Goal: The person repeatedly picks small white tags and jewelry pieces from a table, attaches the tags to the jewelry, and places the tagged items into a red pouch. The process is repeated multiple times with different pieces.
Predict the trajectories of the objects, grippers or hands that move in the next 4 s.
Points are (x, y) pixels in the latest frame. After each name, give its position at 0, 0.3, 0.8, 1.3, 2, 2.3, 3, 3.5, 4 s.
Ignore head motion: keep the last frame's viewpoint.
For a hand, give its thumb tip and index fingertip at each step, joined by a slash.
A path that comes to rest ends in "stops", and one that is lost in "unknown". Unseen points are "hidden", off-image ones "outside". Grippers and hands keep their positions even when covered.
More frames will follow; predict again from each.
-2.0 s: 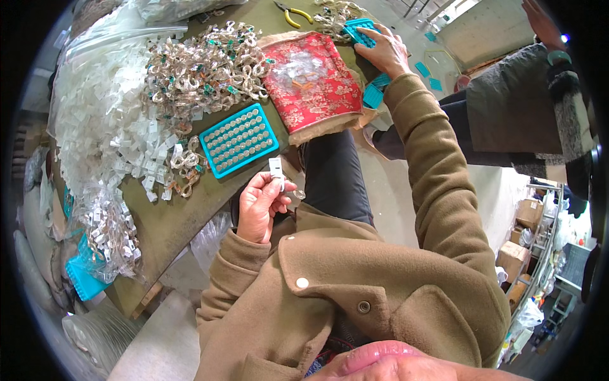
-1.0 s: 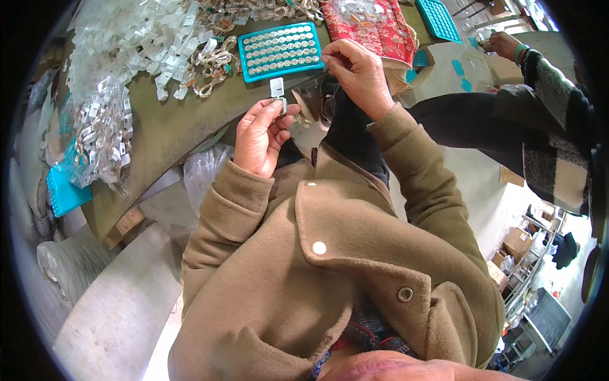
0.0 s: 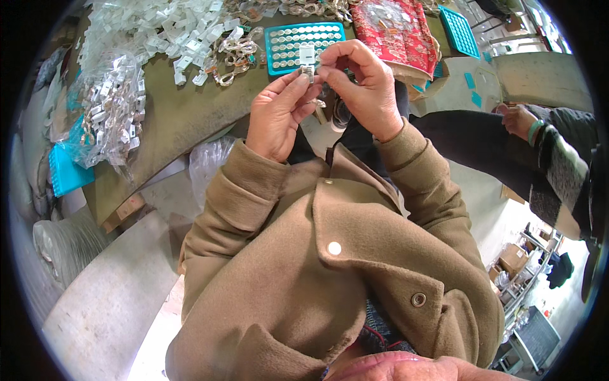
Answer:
LED wire string with white battery case: (308, 73) (304, 73) (301, 77) (304, 65) (310, 91) (313, 97) (344, 101) (342, 80) (338, 75)
left hand: (300, 79)/(307, 70) (301, 81)/(306, 71) (300, 86)/(301, 69) (294, 86)/(310, 77) (288, 86)/(300, 82) (292, 81)/(315, 88) (347, 92)/(356, 92) (332, 63)/(349, 66) (320, 60)/(338, 59)
right hand: (324, 73)/(325, 61) (314, 72)/(314, 66) (315, 81)/(316, 71) (302, 70)/(302, 81) (318, 81)/(296, 73) (313, 97)/(301, 73) (384, 43)/(386, 39) (398, 32)/(391, 32) (353, 59)/(346, 51)

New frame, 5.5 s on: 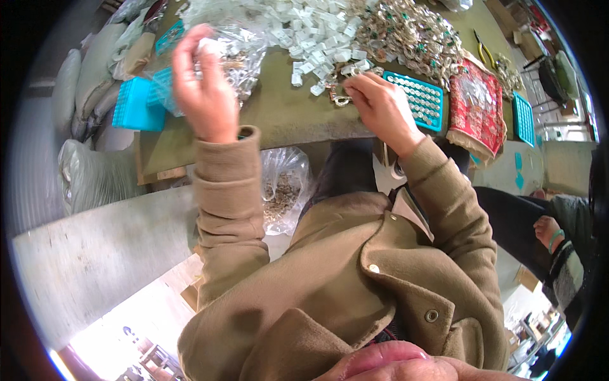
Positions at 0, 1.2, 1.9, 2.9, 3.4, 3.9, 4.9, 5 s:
coiled LED wire with green circuit board: (340, 95) (344, 82) (388, 113) (409, 128) (404, 120) (385, 136) (388, 143) (392, 148)
white hinged plastic battery case: hidden hidden hidden hidden hidden (309, 86) (372, 103) (372, 102)
left hand: (206, 38)/(195, 23) (332, 67)/(338, 70) (384, 118)/(391, 112) (404, 125)/(403, 123) (379, 115)/(378, 107) (305, 91)/(297, 91) (360, 116)/(370, 100) (362, 117)/(371, 98)
right hand: (353, 91)/(349, 85) (349, 53)/(338, 44) (400, 86)/(385, 74) (416, 118)/(413, 116) (421, 111)/(419, 108) (396, 122)/(396, 122) (391, 118)/(389, 116) (402, 119)/(393, 119)

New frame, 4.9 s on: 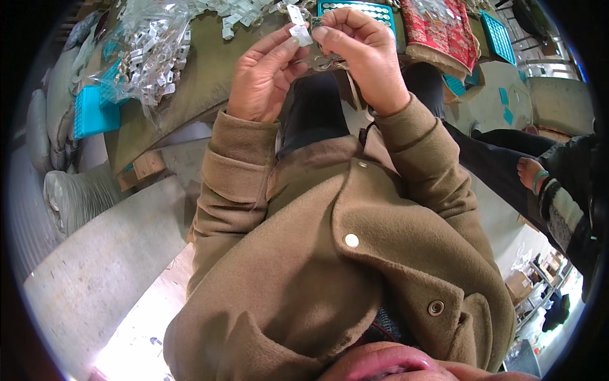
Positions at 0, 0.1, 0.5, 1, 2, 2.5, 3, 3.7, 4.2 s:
coiled LED wire with green circuit board: (325, 61) (328, 64) (339, 72) (342, 72) (350, 62) (352, 56) (359, 71) (368, 90) (369, 73)
white hinged plastic battery case: (299, 27) (297, 25) (316, 22) (330, 21) (316, 27) (321, 31) (330, 42) (351, 58) (346, 41)
left hand: (286, 42)/(297, 25) (287, 42)/(297, 22) (309, 41)/(313, 20) (315, 38)/(317, 15) (308, 28)/(315, 23) (300, 31)/(317, 26) (315, 41)/(330, 42) (348, 67)/(356, 64) (342, 53)/(352, 48)
right hand: (321, 33)/(318, 32) (331, 29)/(322, 32) (338, 38)/(333, 38) (345, 41)/(341, 38) (350, 42)/(350, 35) (352, 41)/(354, 34) (350, 68)/(354, 53) (383, 41)/(385, 36) (380, 39)/(376, 32)

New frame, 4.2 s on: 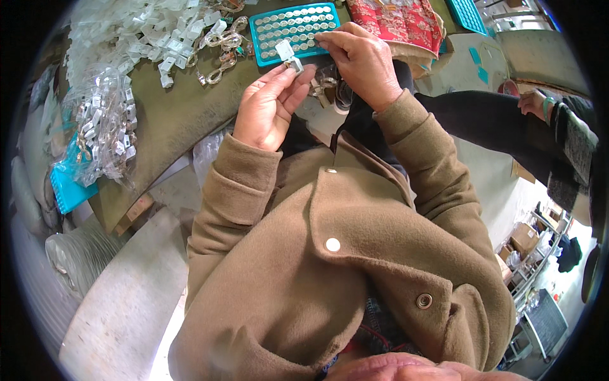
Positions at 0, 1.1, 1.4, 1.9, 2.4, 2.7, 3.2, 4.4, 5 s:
coiled LED wire with green circuit board: (322, 86) (315, 85) (313, 85) (311, 83) (310, 82) (313, 84) (312, 82) (308, 95) (301, 85)
white hinged plastic battery case: (289, 56) (283, 55) (282, 55) (283, 55) (279, 54) (282, 56) (282, 53) (284, 60) (273, 55)
left hand: (287, 72)/(298, 62) (282, 71)/(289, 62) (280, 70)/(288, 61) (281, 70)/(286, 62) (278, 69)/(286, 60) (280, 71)/(287, 62) (280, 69)/(287, 60) (284, 75)/(288, 67) (267, 69)/(277, 63)
right hand: (326, 44)/(321, 36) (317, 45)/(317, 40) (313, 45)/(317, 37) (308, 38)/(316, 31) (334, 23)/(335, 18) (324, 33)/(319, 23) (324, 38)/(322, 28) (301, 68)/(297, 61) (299, 48)/(300, 41)

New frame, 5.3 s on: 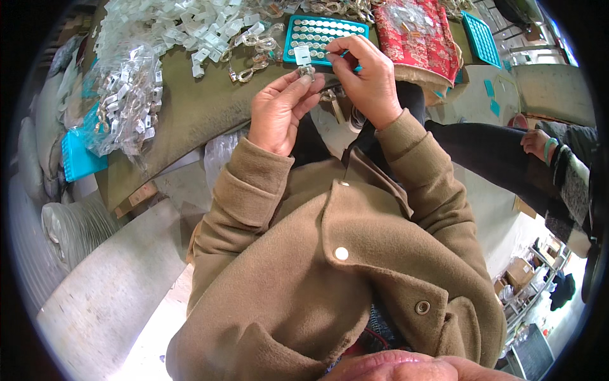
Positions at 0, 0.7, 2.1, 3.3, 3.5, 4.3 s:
coiled LED wire with green circuit board: (327, 94) (329, 100) (347, 110) (360, 109) (360, 111) (375, 93)
white hinged plastic battery case: (304, 61) (317, 64) (338, 80) (371, 73) (370, 76) (388, 56)
left hand: (303, 79)/(309, 70) (314, 82)/(316, 69) (319, 76)/(331, 73) (370, 71)/(378, 74) (370, 73)/(378, 77) (377, 49)/(386, 55)
right hand: (334, 60)/(331, 50) (331, 80)/(322, 74) (344, 96)/(329, 69) (400, 38)/(406, 36) (404, 51)/(408, 48) (418, 51)/(414, 45)

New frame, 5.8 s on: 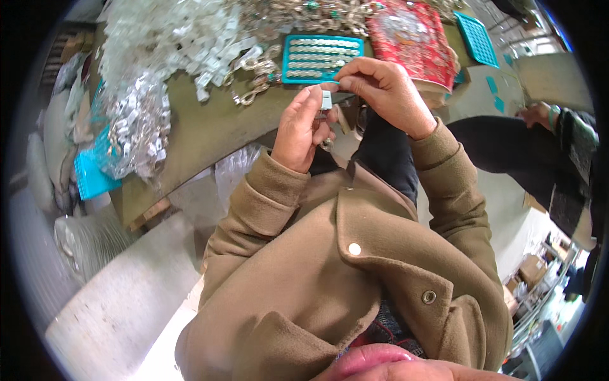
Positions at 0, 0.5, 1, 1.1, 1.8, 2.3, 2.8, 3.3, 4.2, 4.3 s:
coiled LED wire with green circuit board: (325, 139) (253, 142) hidden hidden hidden hidden hidden hidden hidden hidden
white hinged plastic battery case: (324, 99) (223, 128) (199, 129) (205, 129) (219, 130) (243, 123) (188, 101) (193, 99) (245, 124) (243, 124)
coiled LED wire with green circuit board: (250, 93) (235, 99) (215, 83) (217, 90) (240, 98) (268, 110) (279, 116) (284, 128) (296, 142) (296, 144)
white hinged plastic battery case: hidden hidden hidden hidden hidden hidden (204, 80) (207, 83) (259, 90) (257, 89)
left hand: (316, 91)/(335, 90) (213, 115)/(220, 114) (212, 117)/(207, 101) (220, 116)/(212, 94) (240, 105)/(236, 102) (265, 100)/(265, 96) (203, 90)/(191, 92) (210, 93)/(195, 98) (261, 114)/(255, 91) (259, 113)/(252, 89)
right hand: (348, 81)/(343, 80) (237, 91)/(247, 89) (233, 96)/(236, 90) (239, 98)/(236, 93) (248, 78)/(249, 80) (275, 91)/(277, 86) (279, 95)/(284, 93) (272, 115)/(275, 112) (279, 106)/(282, 103) (278, 109)/(281, 106)

